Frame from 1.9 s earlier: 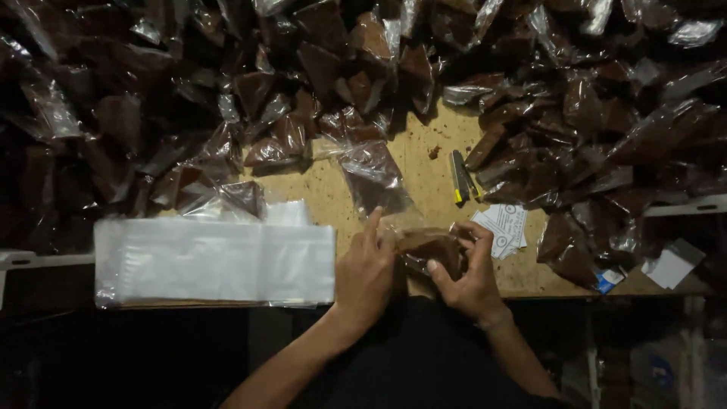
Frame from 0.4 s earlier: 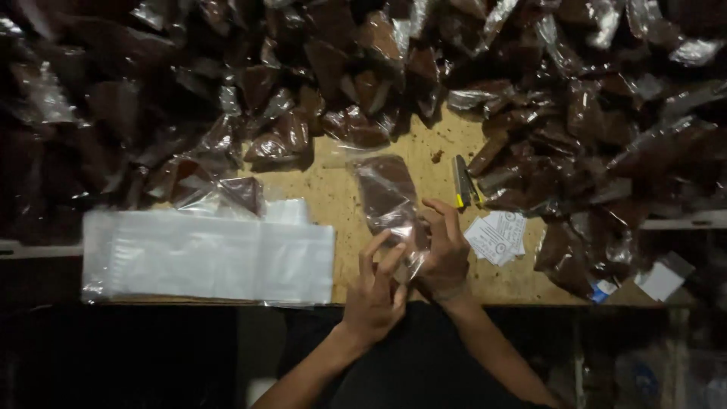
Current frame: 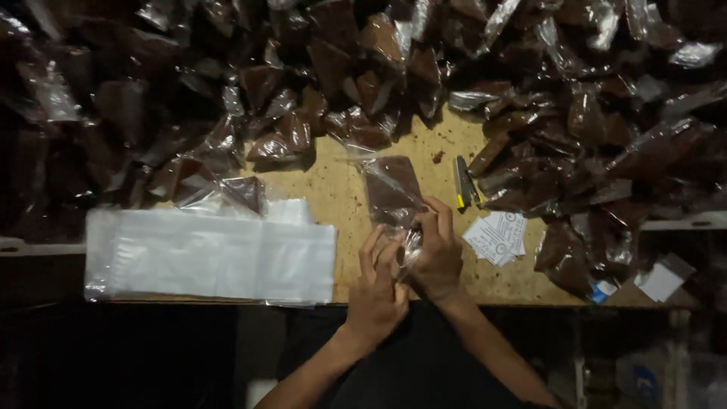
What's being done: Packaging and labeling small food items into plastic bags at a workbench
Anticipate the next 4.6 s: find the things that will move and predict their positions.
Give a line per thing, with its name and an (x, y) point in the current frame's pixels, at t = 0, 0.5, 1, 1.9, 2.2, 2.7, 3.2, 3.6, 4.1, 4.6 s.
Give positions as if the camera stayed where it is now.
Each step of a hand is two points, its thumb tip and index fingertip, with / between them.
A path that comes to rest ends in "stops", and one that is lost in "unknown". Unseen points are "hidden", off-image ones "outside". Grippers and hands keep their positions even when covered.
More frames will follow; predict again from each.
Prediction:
clear plastic bag: (393, 202) (396, 206) (394, 190) (399, 188) (399, 188) (399, 188) (399, 188) (395, 192) stops
pair of wrapped brown wedges: (403, 227) (406, 222) (402, 201) (410, 198) (410, 198) (410, 198) (410, 198) (402, 200) stops
wrapped brown wedge: hidden hidden (568, 129) (393, 217) (383, 232) (397, 231) (424, 270) (464, 272) (435, 275) (418, 249)
wrapped brown wedge: hidden hidden hidden (556, 100) (586, 97) (491, 220) (439, 274) (472, 263) (446, 273) (426, 250)
left hand: (392, 285)/(402, 237) (396, 266)/(412, 236) (403, 264)/(408, 218) (406, 223)/(401, 194) (366, 216)/(397, 200) (360, 206)/(421, 203) (422, 236)/(405, 281) (436, 270)/(424, 253) (403, 270)/(381, 235) (424, 259)/(424, 239)
right hand: (406, 232)/(415, 223) (420, 240)/(437, 205) (546, 136)/(572, 106) (532, 119)/(538, 90) (570, 100)/(587, 81) (484, 248)/(512, 178) (437, 306)/(435, 244) (468, 296)/(481, 265) (447, 294)/(450, 261) (423, 254)/(422, 244)

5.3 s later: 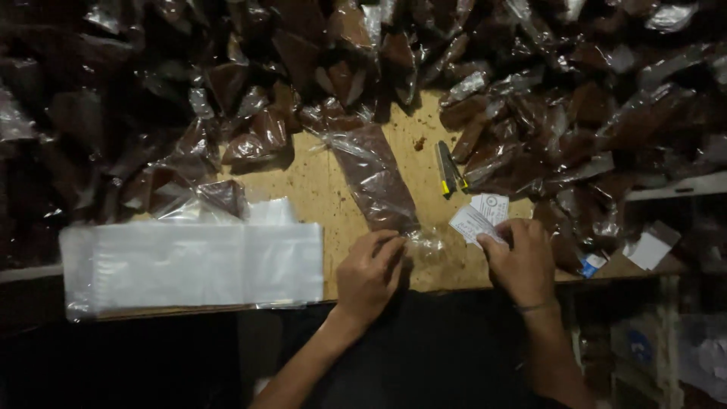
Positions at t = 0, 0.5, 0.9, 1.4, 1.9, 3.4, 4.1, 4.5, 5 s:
clear plastic bag: (378, 186) (378, 192) (379, 195) (382, 205) (387, 216) (372, 179) stops
white printed paper label: (475, 226) (424, 255) (432, 257) (396, 217) (392, 208) (383, 178) stops
wrapped brown wedge: hidden hidden hidden hidden hidden (351, 190) (384, 208) (386, 216) (410, 238)
wrapped brown wedge: hidden hidden hidden hidden hidden (364, 79) (432, 213) (451, 213) (426, 240)
left hand: (402, 255)/(404, 240) (418, 273)/(415, 268) (423, 281)/(421, 269) (425, 267)/(422, 251) (391, 206)/(375, 170) (366, 194)/(357, 171) (380, 215)/(384, 198) (366, 213)/(381, 195) (397, 223)/(418, 202)
right hand: (478, 239)/(501, 232) (434, 263)/(439, 259) (444, 264)/(445, 266) (418, 230)/(436, 210) (396, 249)/(417, 211) (360, 90)/(359, 61) (424, 239)/(424, 209) (440, 246)/(450, 206) (446, 240)/(438, 207)

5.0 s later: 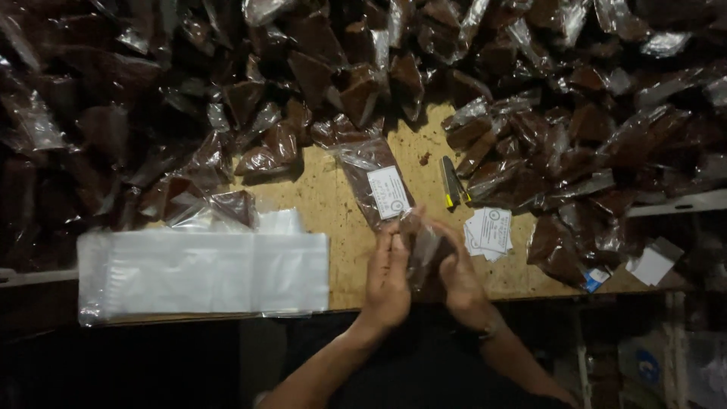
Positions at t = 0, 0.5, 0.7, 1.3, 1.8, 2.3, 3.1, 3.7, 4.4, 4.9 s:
clear plastic bag: (379, 191) (380, 196) (378, 200) (380, 200) (386, 206) (382, 213) (372, 206) (386, 206) (469, 256) (450, 253)
wrapped brown wedge: (413, 250) (444, 261) (458, 271) (431, 289) (417, 259) (404, 258) hidden hidden hidden hidden
wrapped brown wedge: (428, 252) (453, 251) (464, 262) (439, 283) (425, 258) (411, 255) hidden hidden hidden hidden
left hand: (401, 235)/(422, 215) (400, 266)/(403, 239) (415, 276)/(412, 262) (399, 275)/(410, 248) (420, 278)/(445, 250) (420, 292)/(438, 279) (411, 270)/(410, 252) (440, 311)/(448, 296) (450, 218)/(457, 122) (456, 220)/(466, 230)
right hand: (448, 252)/(440, 221) (441, 277)/(458, 246) (462, 292)/(481, 255) (443, 306)/(464, 265) (441, 288)/(432, 256) (444, 269)/(441, 272) (412, 268)/(419, 235) (422, 254)/(429, 238) (511, 347)/(480, 251) (448, 296)/(438, 277)

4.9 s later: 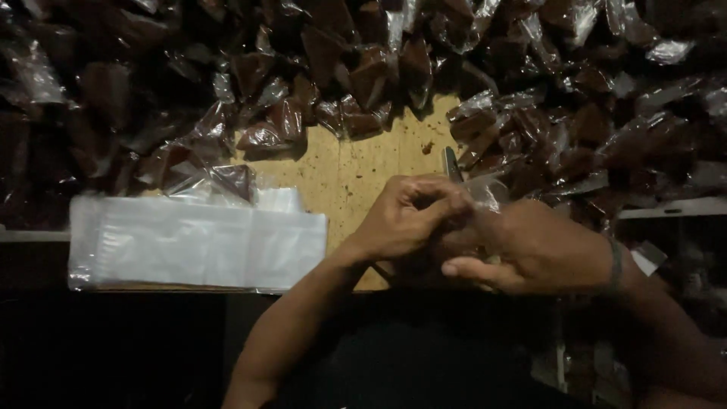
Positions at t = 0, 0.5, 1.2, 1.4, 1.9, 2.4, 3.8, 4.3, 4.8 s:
clear plastic bag: (457, 233) (458, 215) (461, 232) (461, 230) (448, 240) (434, 239) (440, 250) (435, 255) (423, 248)
yellow and metal stapler: (453, 168) (453, 168) (453, 168) (453, 168) (453, 168) (453, 168) (453, 168) (453, 168) (432, 163)
left hand: (466, 199)/(474, 211) (452, 266)/(451, 194) (445, 213)/(451, 220) (443, 215)/(450, 209) (441, 234)/(441, 229) (427, 236)/(424, 226) (448, 227)/(446, 220) (445, 231)/(433, 208) (417, 214)/(418, 217)
right hand: (451, 275)/(440, 258) (484, 188)/(457, 202) (473, 240)/(455, 225) (498, 245)/(487, 199) (524, 203)/(509, 187) (476, 234)/(485, 230) (455, 232)/(449, 210) (450, 236)/(451, 235) (424, 180)/(446, 186)

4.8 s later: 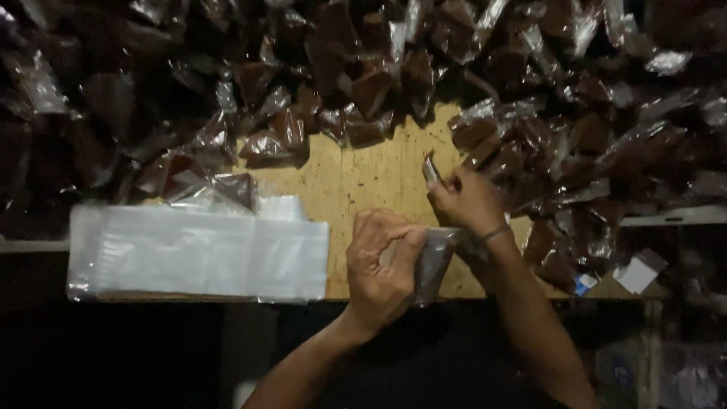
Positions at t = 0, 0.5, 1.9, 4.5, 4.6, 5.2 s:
clear plastic bag: (432, 261) (459, 274) hidden hidden hidden hidden
yellow and metal stapler: (435, 173) (503, 223) (411, 183) (467, 196) stops
clear plastic bag: hidden hidden (203, 248) (343, 235) (350, 230) (363, 196)
wrapped brown wedge: hidden hidden hidden outside outside (477, 163)
left hand: (425, 227)/(426, 230) (472, 243)/(460, 239) (293, 252)/(295, 256) (385, 283)/(394, 273) (385, 279)/(392, 267) (413, 242)/(408, 241)
right hand: (428, 189)/(449, 195) (497, 201)/(488, 199) (412, 203)/(401, 172) unknown

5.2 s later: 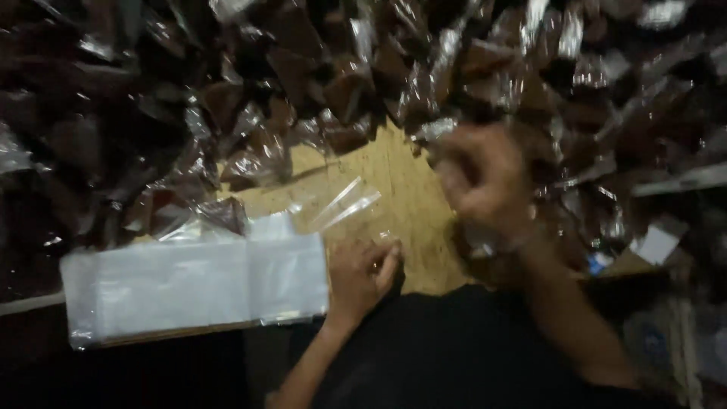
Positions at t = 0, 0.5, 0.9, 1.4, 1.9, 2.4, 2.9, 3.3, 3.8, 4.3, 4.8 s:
clear plastic bag: (341, 212) (341, 211) (342, 203) (345, 218) (340, 216) (344, 201) (352, 202) (355, 202) (373, 191) (381, 188) (379, 186)
wrapped brown wedge: (454, 165) (412, 231) (423, 230) (423, 230) (416, 238) (429, 232) (415, 246) (413, 242) (391, 208) (397, 194) (396, 194)
wrapped brown wedge: hidden hidden hidden (489, 202) (420, 223) (435, 220) (421, 237) (417, 232) (399, 203) (402, 190) (401, 190)
wrapped brown wedge: (434, 132) (434, 132) (434, 132) (434, 132) (434, 132) (434, 132) (434, 132) (434, 132) (434, 132) (432, 127) (376, 199)
left hand: (398, 254)/(394, 253) (396, 251)/(397, 246) (393, 247)/(391, 243) (396, 258)/(392, 257) (384, 254)/(393, 231) (374, 254)/(383, 227) (388, 260)/(394, 204) (392, 252)/(399, 208) (411, 250)/(417, 246) (403, 223)/(395, 195) (384, 204)/(369, 181)
right hand: (441, 169)/(448, 133) (396, 232)/(402, 211) (456, 196)/(474, 166) (495, 192)/(500, 183) (408, 243)/(409, 217) (436, 259)/(449, 223) (415, 258)/(430, 228) (411, 249)/(419, 223) (408, 223)/(404, 203) (443, 138)/(444, 117) (422, 100)/(418, 67)

